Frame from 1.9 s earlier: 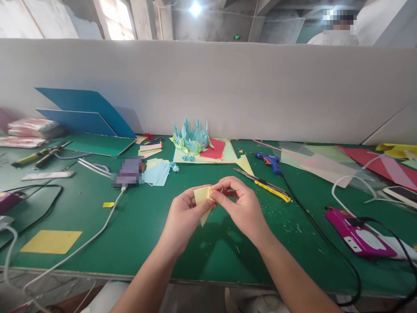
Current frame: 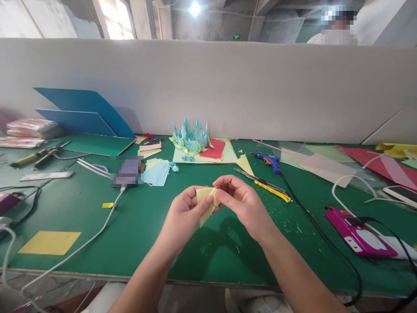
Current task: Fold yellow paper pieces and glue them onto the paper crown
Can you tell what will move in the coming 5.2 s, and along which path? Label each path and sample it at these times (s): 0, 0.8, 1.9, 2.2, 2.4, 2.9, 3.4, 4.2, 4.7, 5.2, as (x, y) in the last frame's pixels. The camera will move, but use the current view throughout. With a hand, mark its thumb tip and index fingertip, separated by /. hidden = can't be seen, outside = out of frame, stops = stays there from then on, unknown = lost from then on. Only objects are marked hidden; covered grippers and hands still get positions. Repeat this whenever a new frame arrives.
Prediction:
small folded yellow paper: (207, 202) (212, 205) (210, 198) (204, 194) stops
left hand: (219, 194)/(214, 194) (225, 195)/(216, 202) (217, 192)/(214, 194) (209, 187)/(202, 189) (213, 192)/(203, 191) (209, 188)/(199, 184) (205, 185)/(200, 186) (216, 196)/(207, 188) (216, 198)/(205, 183) (217, 197)/(207, 183)
right hand: (215, 190)/(214, 189) (221, 184)/(220, 200) (223, 180)/(216, 188) (207, 195)/(212, 192) (212, 191)/(215, 193) (212, 194)/(217, 187) (209, 199)/(223, 201) (213, 195)/(217, 204) (213, 199)/(213, 202) (213, 197)/(217, 204)

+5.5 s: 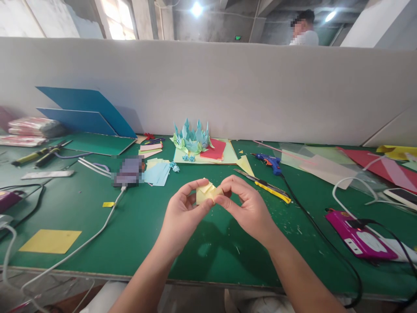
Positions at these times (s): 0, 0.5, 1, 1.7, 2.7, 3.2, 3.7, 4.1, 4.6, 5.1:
left hand: (218, 197)/(206, 183) (219, 200)/(207, 184) (214, 201)/(211, 186) (215, 198)/(211, 189) (211, 192)/(200, 181) (215, 196)/(206, 186) (220, 199)/(210, 191) (213, 193)/(203, 191) (211, 190)/(194, 183) (213, 190)/(207, 187)
right hand: (214, 194)/(219, 202) (215, 194)/(217, 199) (216, 191)/(220, 197) (214, 192)/(220, 196) (208, 199)/(217, 207) (213, 196)/(218, 209) (221, 191)/(227, 213) (216, 196)/(225, 216) (217, 192)/(222, 213) (216, 199)/(207, 181)

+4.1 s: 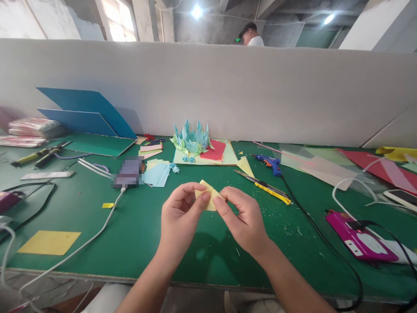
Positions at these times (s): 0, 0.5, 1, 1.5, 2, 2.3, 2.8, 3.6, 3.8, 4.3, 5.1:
left hand: (213, 194)/(204, 192) (212, 191)/(194, 184) (213, 191)/(208, 188) (208, 187)/(204, 184) (211, 189)/(211, 185) (221, 195)/(218, 189) (217, 195)/(217, 190) (211, 192)/(198, 187) (209, 191)/(195, 186) (212, 190)/(202, 185) (206, 189)/(199, 189)
right hand: (216, 197)/(225, 217) (217, 194)/(223, 215) (217, 200)/(208, 182) (214, 196)/(211, 189) (215, 195)/(208, 196) (222, 190)/(221, 195) (220, 192)/(219, 195) (218, 191)/(219, 192) (222, 190)/(220, 189) (223, 190)/(224, 183) (211, 201)/(209, 201)

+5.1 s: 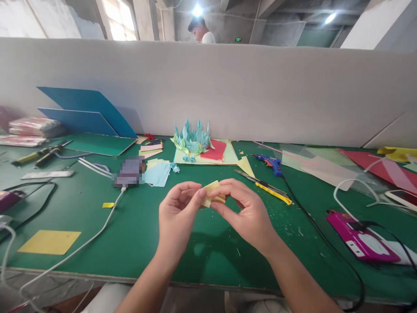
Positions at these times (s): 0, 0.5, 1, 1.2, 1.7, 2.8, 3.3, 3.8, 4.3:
small folded yellow paper: (213, 193) (215, 191) (219, 191) (219, 187) (219, 187) (221, 188) (222, 187) (220, 196) (216, 193)
left hand: (207, 189)/(200, 189) (210, 193)/(206, 190) (213, 195)/(212, 189) (217, 201)/(213, 193) (211, 197)/(211, 194) (215, 200)/(214, 198) (212, 199)/(209, 198) (212, 194)/(205, 189) (215, 195)/(207, 185)
right hand: (211, 201)/(210, 201) (215, 199)/(211, 200) (218, 194)/(216, 197) (221, 189)/(218, 193) (219, 192)/(214, 193) (220, 189)/(218, 194) (217, 192)/(222, 195) (222, 191)/(224, 180) (218, 190)/(226, 181)

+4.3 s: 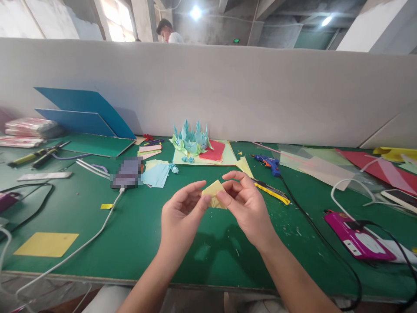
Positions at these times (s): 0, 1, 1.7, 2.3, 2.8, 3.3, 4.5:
left hand: (214, 196)/(206, 185) (210, 191)/(205, 189) (216, 191)/(214, 191) (219, 194)/(217, 191) (218, 196)/(213, 192) (217, 195)/(212, 193) (218, 201)/(215, 202)
right hand: (217, 191)/(224, 181) (221, 201)/(206, 204) (221, 195)/(216, 198) (220, 194)/(219, 199) (216, 193)/(219, 186) (218, 193)/(219, 201) (219, 216)/(220, 208)

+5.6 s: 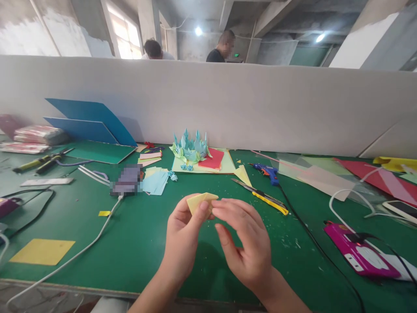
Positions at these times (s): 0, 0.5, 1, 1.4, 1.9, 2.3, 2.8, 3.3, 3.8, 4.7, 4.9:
small folded yellow paper: (201, 204) (207, 205) (210, 207) (212, 207) (215, 209) (215, 212) (211, 211) (213, 209) (217, 211) (215, 202) (215, 205)
left hand: (209, 199)/(209, 198) (215, 202)/(214, 202) (214, 202)/(218, 197) (216, 203)/(219, 198) (229, 214)/(224, 208) (227, 214)/(225, 210) (222, 209)/(219, 209) (217, 203)/(214, 197) (218, 203)/(210, 199) (214, 201)/(213, 196) (210, 198)/(214, 195)
right hand: (224, 224)/(211, 212) (222, 212)/(214, 207) (220, 212)/(216, 208) (223, 212)/(220, 208) (231, 208)/(230, 215) (232, 208)/(231, 215) (222, 212)/(223, 211) (226, 209)/(222, 206) (231, 212)/(226, 218) (225, 215)/(209, 213) (220, 214)/(213, 213)

